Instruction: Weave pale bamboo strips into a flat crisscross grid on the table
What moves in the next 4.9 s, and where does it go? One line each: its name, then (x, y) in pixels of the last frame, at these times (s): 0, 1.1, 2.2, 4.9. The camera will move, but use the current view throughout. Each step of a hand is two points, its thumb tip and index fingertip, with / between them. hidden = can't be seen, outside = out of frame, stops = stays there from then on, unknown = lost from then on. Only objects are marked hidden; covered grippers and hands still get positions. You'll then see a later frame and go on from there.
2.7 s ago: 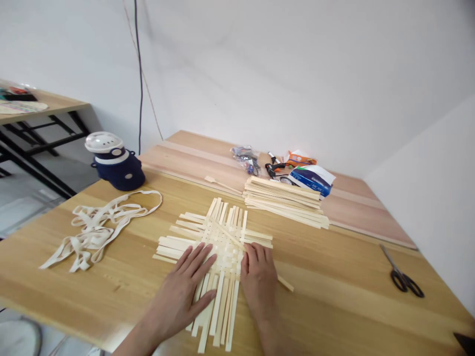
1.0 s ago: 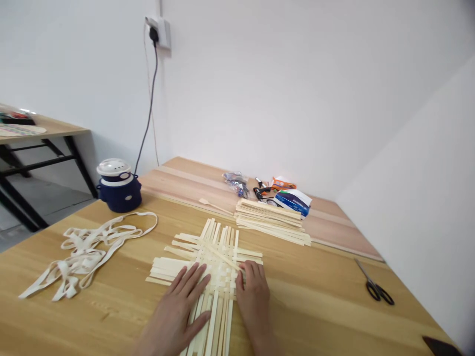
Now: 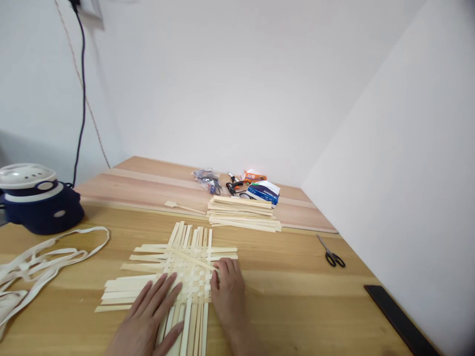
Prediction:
single pale bamboo strip: (210, 267) (202, 267) (203, 267) (204, 277)
right hand: (220, 273)/(211, 270) (218, 268)/(217, 264) (216, 269)/(213, 268) (216, 137)/(187, 147)

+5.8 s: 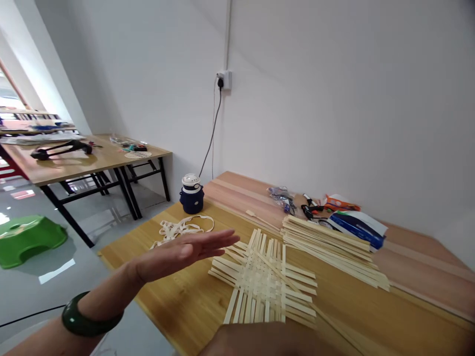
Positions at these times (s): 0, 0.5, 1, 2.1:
single pale bamboo strip: (299, 294) (299, 294) (296, 291) (301, 277)
left hand: (186, 253)/(227, 236) (240, 299)/(250, 283) (262, 295)/(265, 268) (259, 294)/(258, 263)

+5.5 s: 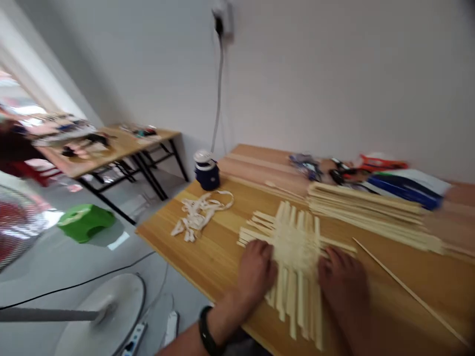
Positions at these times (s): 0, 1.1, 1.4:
right hand: (325, 259)/(321, 250) outside (431, 305)/(409, 291)

